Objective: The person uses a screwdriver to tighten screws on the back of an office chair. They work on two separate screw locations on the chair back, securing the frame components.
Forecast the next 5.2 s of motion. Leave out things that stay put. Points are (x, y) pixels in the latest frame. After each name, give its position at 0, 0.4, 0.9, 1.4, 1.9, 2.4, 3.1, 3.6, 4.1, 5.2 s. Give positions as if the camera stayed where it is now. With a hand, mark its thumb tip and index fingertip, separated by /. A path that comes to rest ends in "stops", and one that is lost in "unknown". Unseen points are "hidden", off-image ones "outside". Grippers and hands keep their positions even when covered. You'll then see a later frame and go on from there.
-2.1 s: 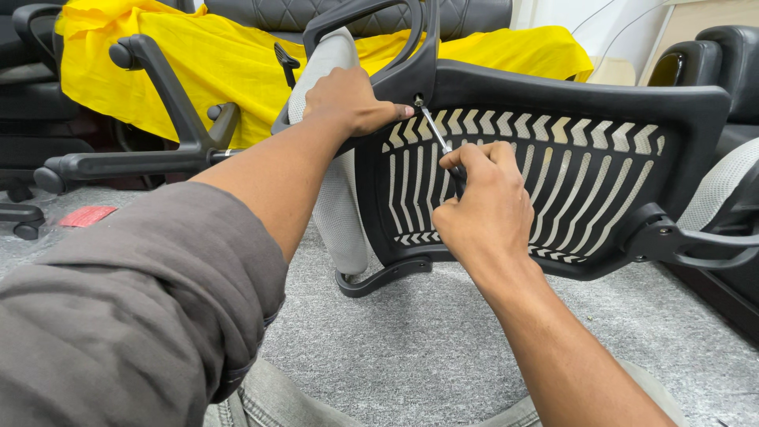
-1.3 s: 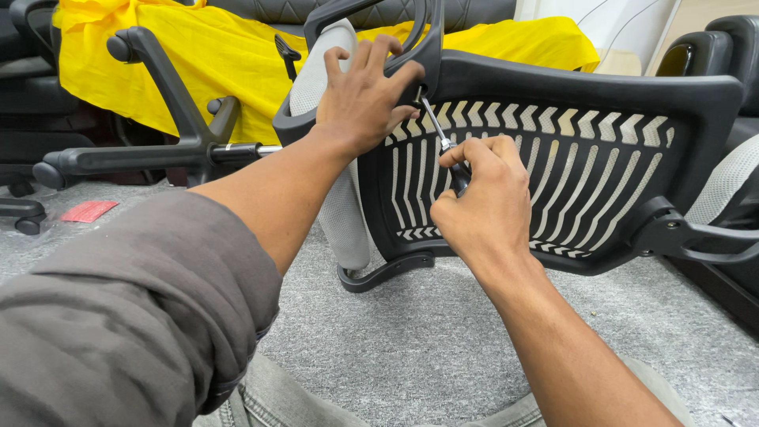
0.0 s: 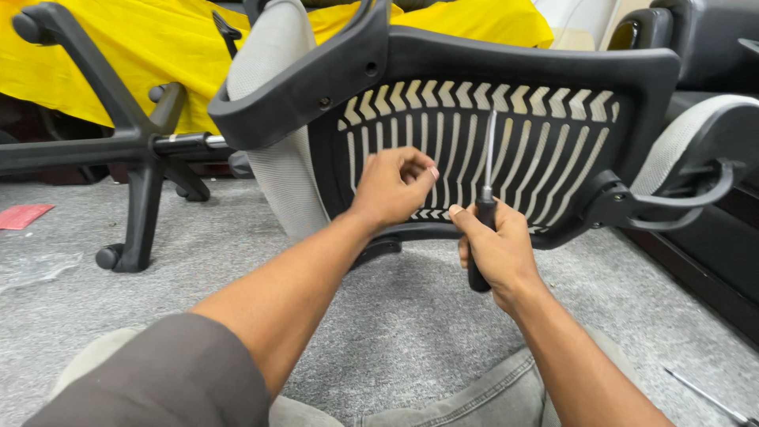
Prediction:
black-handled screwdriver: (486, 202) (487, 199) (504, 204) (521, 239) (512, 244) (526, 213) (506, 220) (459, 253) (431, 227) (392, 195)
small metal screw: (417, 170) (454, 206) (472, 208) (495, 245) (492, 254) hidden hidden hidden hidden hidden
left hand: (433, 171)/(430, 172) (451, 195)/(456, 203) (447, 198)/(445, 213) (425, 203)/(422, 215) (421, 206)/(420, 215) (419, 213)/(418, 223) (408, 248)/(404, 261) (389, 245)/(390, 253) (385, 152)/(380, 153) (365, 143)/(335, 107)
right hand: (453, 208)/(462, 225) (447, 210)/(453, 215) (472, 214)/(478, 220) (495, 250)/(502, 261) (494, 262)/(501, 263) (507, 226)/(514, 232) (501, 229)/(500, 245) (453, 262)/(446, 270) (434, 245)/(427, 243) (396, 214)/(383, 208)

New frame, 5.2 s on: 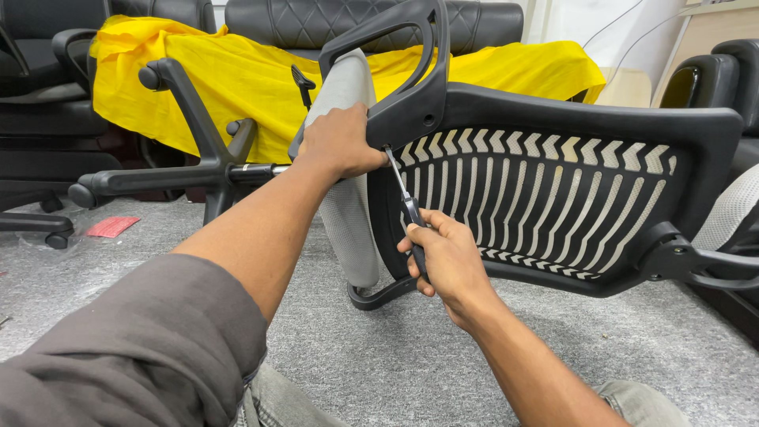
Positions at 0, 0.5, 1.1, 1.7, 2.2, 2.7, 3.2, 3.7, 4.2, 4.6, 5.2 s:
black-handled screwdriver: (410, 210) (413, 197) (411, 179) (408, 191) (409, 182) (412, 197) (407, 189) (418, 189) (414, 193) (414, 194) (403, 194)
right hand: (413, 228)/(401, 222) (422, 196)/(410, 205) (415, 197)/(433, 196) (414, 188)/(401, 202) (406, 195)/(415, 206) (410, 190)/(406, 201) (404, 196)/(407, 212) (422, 195)/(416, 209) (422, 183)/(413, 196) (417, 183)/(414, 197) (408, 212)/(403, 232)

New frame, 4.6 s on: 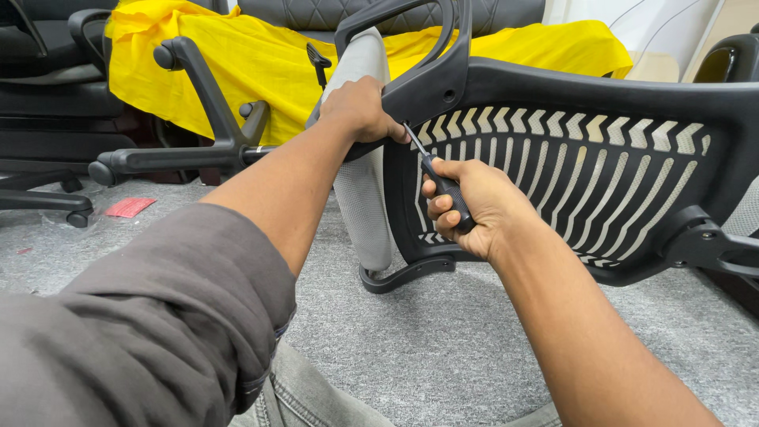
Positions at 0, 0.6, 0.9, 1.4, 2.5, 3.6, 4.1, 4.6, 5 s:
right hand: (438, 162)/(436, 177) (429, 192)/(423, 212) (431, 170)/(423, 172) (426, 163)/(423, 183) (462, 166)/(450, 175) (431, 181)/(420, 187) (428, 169)/(420, 201) (437, 184)/(426, 186) (443, 167)/(433, 174)

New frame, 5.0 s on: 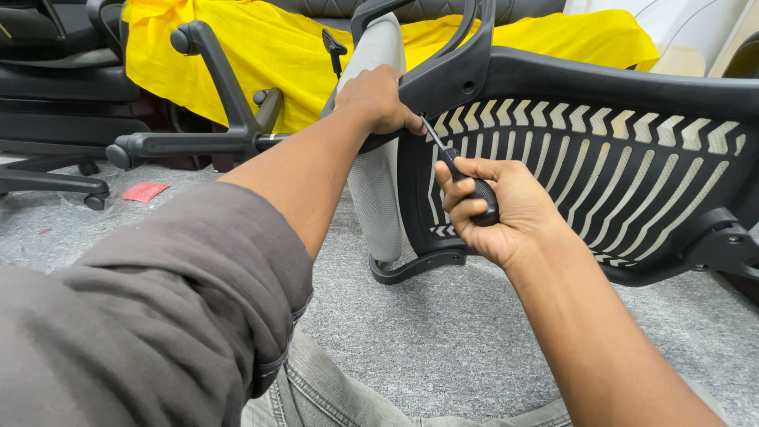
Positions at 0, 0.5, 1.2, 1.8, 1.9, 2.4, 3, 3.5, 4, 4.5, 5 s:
right hand: (461, 160)/(451, 167) (448, 182)/(459, 152) (473, 153)/(463, 158) (456, 168)/(442, 166) (455, 165)/(441, 167) (453, 178)/(450, 169) (458, 156)/(447, 164) (439, 178)/(441, 182) (451, 177)/(449, 178) (457, 165)/(447, 177) (437, 194)/(427, 190)

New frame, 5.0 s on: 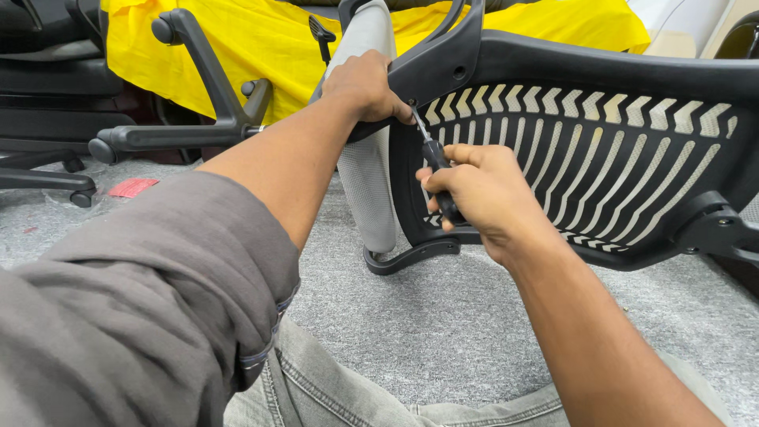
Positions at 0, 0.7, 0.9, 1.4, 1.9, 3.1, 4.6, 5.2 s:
left hand: (411, 123)/(383, 79) (414, 120)/(385, 75) (414, 119)/(386, 74) (413, 118)/(386, 75) (413, 118)/(384, 75) (413, 121)/(386, 79) (400, 115)/(401, 80) (405, 122)/(393, 71)
right hand: (429, 181)/(419, 178) (445, 176)/(432, 178) (454, 172)/(438, 181) (448, 170)/(439, 181) (430, 178)/(421, 180) (434, 190)/(444, 160) (441, 157)/(436, 164) (434, 161)/(433, 168)

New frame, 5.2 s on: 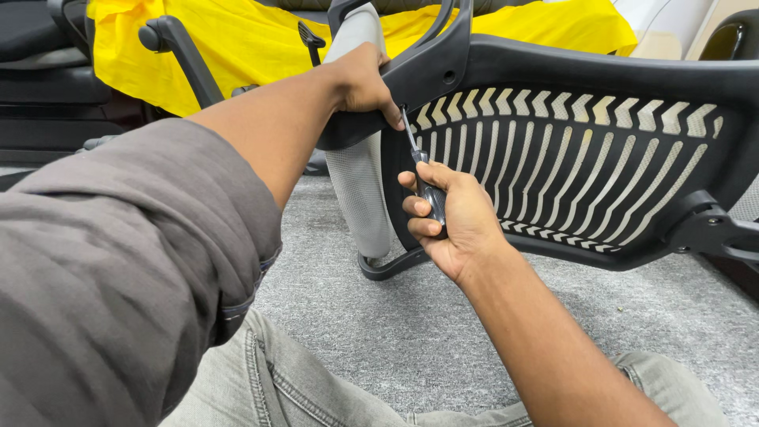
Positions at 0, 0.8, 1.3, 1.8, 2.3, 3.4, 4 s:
right hand: (424, 165)/(423, 172) (402, 173)/(398, 175) (416, 178)/(401, 167) (417, 159)/(409, 165) (405, 181)/(424, 167) (433, 173)/(421, 181) (441, 168)/(429, 177)

